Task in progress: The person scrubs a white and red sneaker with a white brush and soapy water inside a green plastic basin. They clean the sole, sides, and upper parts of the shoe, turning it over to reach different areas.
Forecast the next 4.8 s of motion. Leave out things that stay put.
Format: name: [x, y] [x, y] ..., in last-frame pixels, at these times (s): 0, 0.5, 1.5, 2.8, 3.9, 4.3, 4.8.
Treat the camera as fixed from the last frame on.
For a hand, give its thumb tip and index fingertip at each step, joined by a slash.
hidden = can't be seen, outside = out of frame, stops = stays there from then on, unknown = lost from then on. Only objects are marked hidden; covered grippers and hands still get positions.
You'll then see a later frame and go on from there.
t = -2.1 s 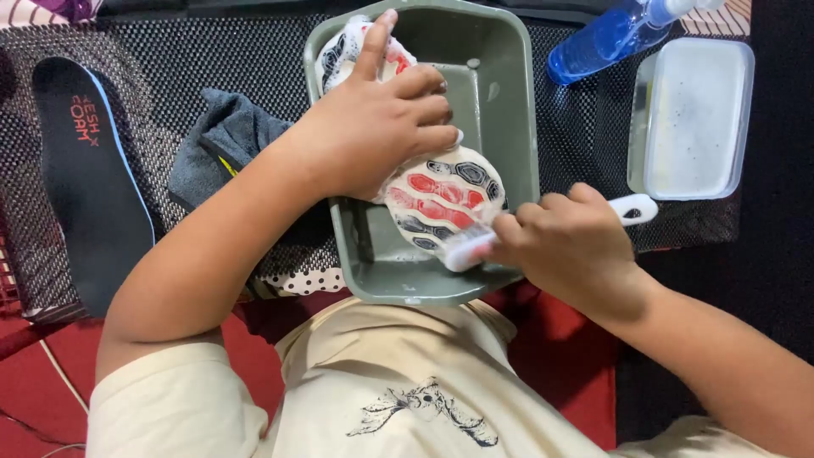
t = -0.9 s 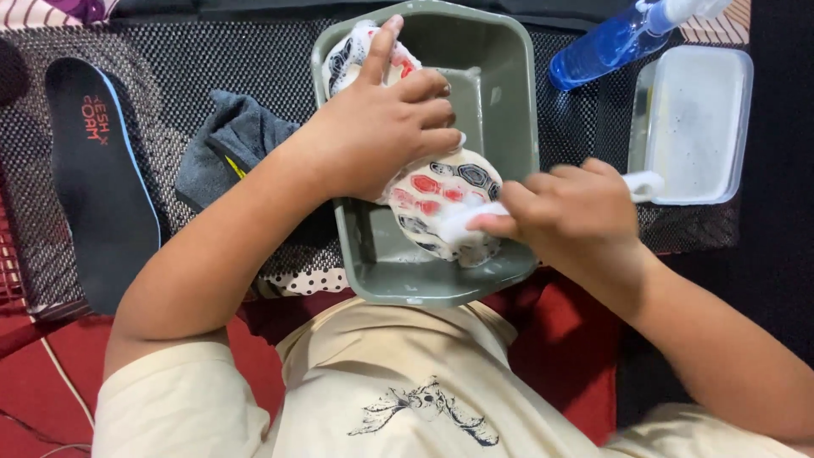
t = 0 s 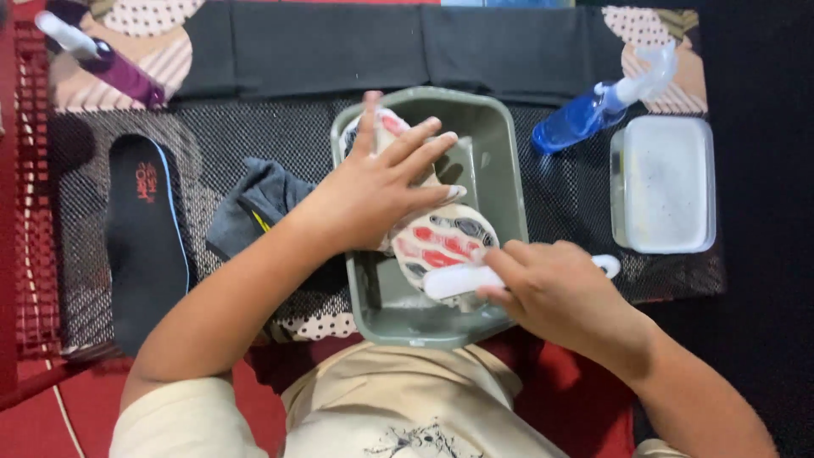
white and red sneaker: [420, 207] [418, 203] [419, 198] [408, 201] [432, 219] [527, 177] [461, 191]
white scrub brush: [519, 275] [492, 271] [487, 281] [510, 295] [559, 279] [623, 286] [590, 189]
left hand: [387, 218]/[444, 188] [405, 202]/[443, 179] [414, 203]/[446, 181] [409, 213]/[439, 194] [407, 217]/[457, 185] [486, 269]/[453, 135] [456, 248]/[415, 137]
right hand: [483, 292]/[489, 259] [480, 287]/[458, 269] [482, 296]/[449, 269] [503, 313]/[472, 288] [552, 304]/[562, 270] [585, 315]/[644, 272] [559, 224]/[594, 179]

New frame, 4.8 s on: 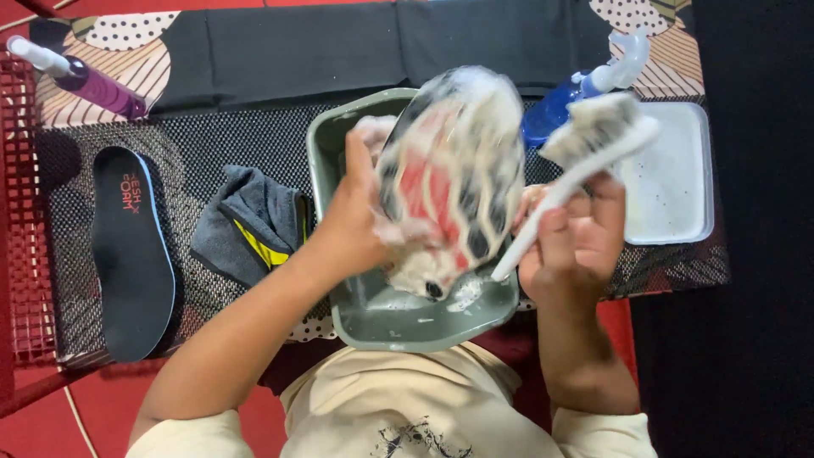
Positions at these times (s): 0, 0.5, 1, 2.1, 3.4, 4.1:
white and red sneaker: [445, 184] [421, 179] [422, 201] [415, 201] [419, 197] [420, 193]
white scrub brush: [579, 176] [579, 190] [467, 167] [483, 170] [478, 178] [487, 193]
left hand: [444, 243]/[395, 132] [416, 155]/[377, 69] [392, 134]/[399, 94] [423, 212]/[409, 105] [428, 205]/[398, 97] [425, 206]/[394, 93]
right hand: [549, 213]/[583, 165] [560, 221]/[592, 166] [474, 176]/[458, 142] [493, 181]/[477, 132] [486, 198]/[484, 146] [496, 214]/[496, 160]

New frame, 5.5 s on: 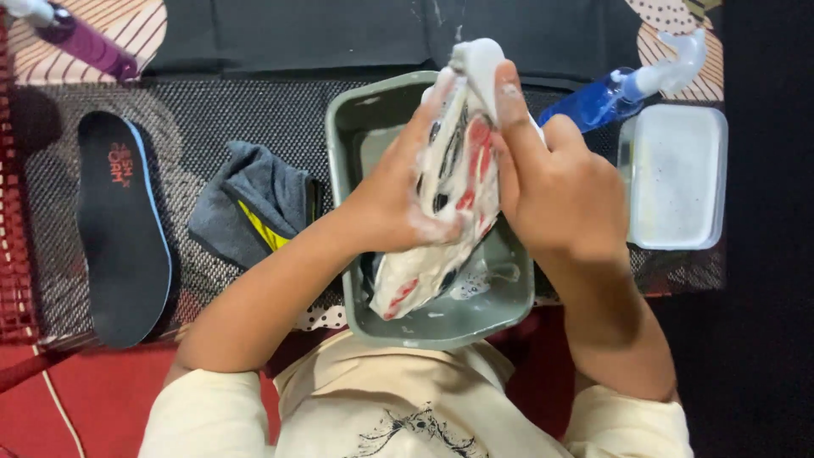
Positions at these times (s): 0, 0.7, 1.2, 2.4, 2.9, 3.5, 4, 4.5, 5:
white and red sneaker: [445, 197] [446, 193] [448, 177] [457, 158] [445, 156] [441, 147] [442, 144] [421, 122] [405, 112]
white scrub brush: [509, 102] [503, 125] [496, 122] [490, 175] [488, 217] [502, 200] [501, 152] [493, 200] [475, 266]
left hand: [457, 225]/[450, 82] [463, 215]/[439, 77] [462, 196]/[421, 63] [471, 205]/[425, 50] [457, 209]/[398, 56] [446, 178]/[379, 43] [449, 178]/[372, 45] [425, 152]/[324, 39] [395, 115]/[291, 16]
right hand: [501, 132]/[507, 71] [502, 162]/[506, 95] [495, 153]/[491, 90] [500, 192]/[493, 143] [498, 238]/[492, 187] [505, 223]/[514, 164] [502, 183]/[514, 115] [492, 214]/[491, 170] [475, 283]/[453, 247]

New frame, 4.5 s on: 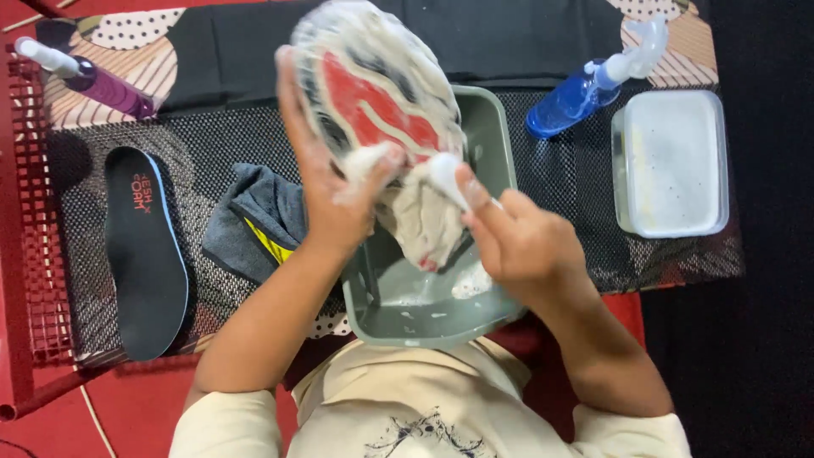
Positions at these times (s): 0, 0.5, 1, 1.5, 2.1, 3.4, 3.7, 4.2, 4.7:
white and red sneaker: [388, 130] [372, 122] [427, 161] [425, 161] [428, 185] [428, 183] [430, 199] [420, 185] [429, 188]
white scrub brush: [471, 198] [460, 265] [487, 193] [463, 179] [446, 169] [459, 192] [461, 122] [486, 204] [470, 121]
left hand: [397, 158]/[286, 63] [364, 126]/[253, 46] [442, 201]/[365, 75] [424, 199]/[368, 85] [422, 189]/[377, 87] [425, 193]/[377, 81] [428, 202]/[387, 95] [411, 181]/[371, 81] [431, 196]/[399, 85]
right hand: [472, 212]/[463, 170] [462, 282]/[435, 247] [493, 218]/[489, 160] [479, 205]/[467, 145] [452, 192]/[435, 135] [465, 204]/[433, 149] [444, 159]/[417, 82] [498, 220]/[484, 158] [476, 144]/[468, 76]

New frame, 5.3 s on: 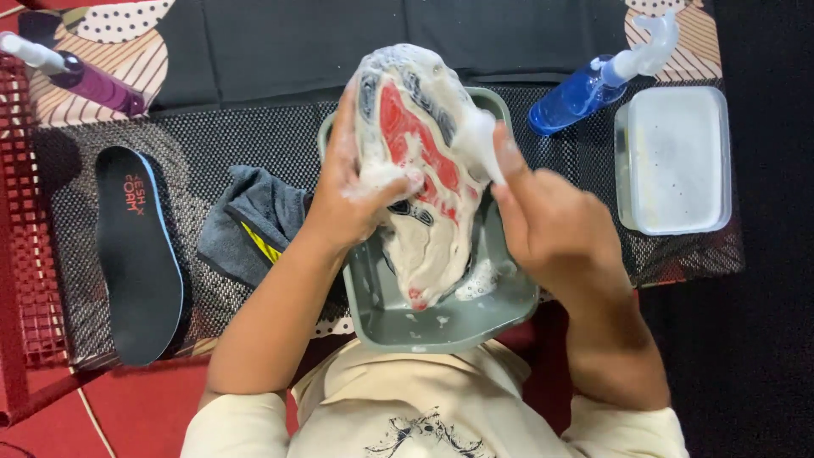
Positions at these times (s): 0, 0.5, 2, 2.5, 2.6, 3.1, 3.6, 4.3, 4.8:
white and red sneaker: [422, 172] [424, 184] [418, 176] [424, 179] [419, 179] [420, 170] [422, 173] [435, 182] [434, 184]
white scrub brush: [496, 168] [497, 196] [468, 212] [477, 143] [470, 135] [485, 206] [482, 208] [470, 161] [463, 109]
left hand: [410, 183]/[364, 78] [416, 185]/[372, 78] [411, 167]/[360, 76] [424, 171]/[376, 72] [420, 172]/[366, 69] [414, 169]/[365, 64] [420, 184]/[365, 78] [436, 193]/[389, 93] [435, 190]/[391, 84]
right hand: [505, 186]/[505, 125] [507, 219]/[504, 157] [477, 233]/[473, 176] [481, 166]/[483, 100] [474, 164]/[476, 94] [495, 224]/[492, 168] [494, 231]/[487, 167] [478, 197]/[471, 123] [475, 136]/[463, 53]

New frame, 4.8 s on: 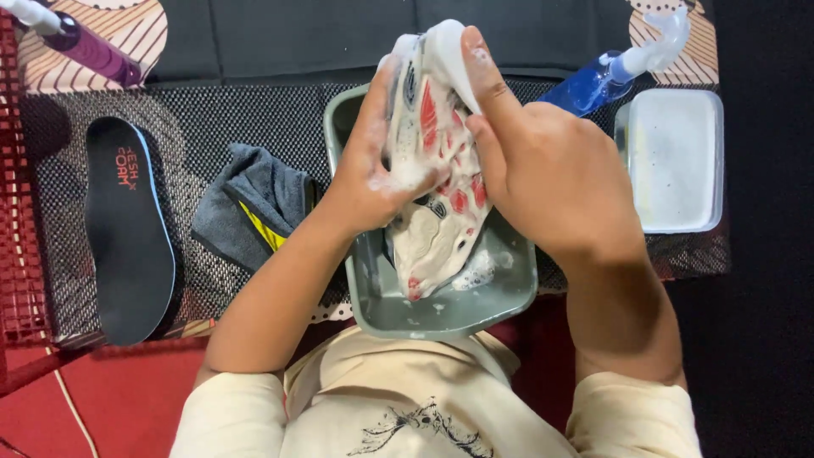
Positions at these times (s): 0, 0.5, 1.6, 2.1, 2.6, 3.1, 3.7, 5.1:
white and red sneaker: [438, 170] [421, 161] [436, 166] [426, 150] [424, 164] [435, 180] [438, 189] [423, 175]
white scrub brush: [473, 92] [495, 216] [493, 99] [510, 184] [499, 165] [494, 119] [477, 125] [459, 187]
left hand: [438, 177]/[397, 63] [407, 172]/[376, 39] [429, 173]/[407, 46] [406, 162]/[373, 35] [412, 168]/[374, 45] [440, 182]/[408, 60] [439, 154]/[423, 69] [394, 112]/[373, 57]
right hand: [484, 121]/[477, 32] [502, 234]/[507, 172] [497, 125]/[513, 35] [517, 204]/[526, 140] [501, 185]/[515, 118] [496, 148]/[513, 67] [479, 160]/[489, 79] [463, 211]/[470, 147]

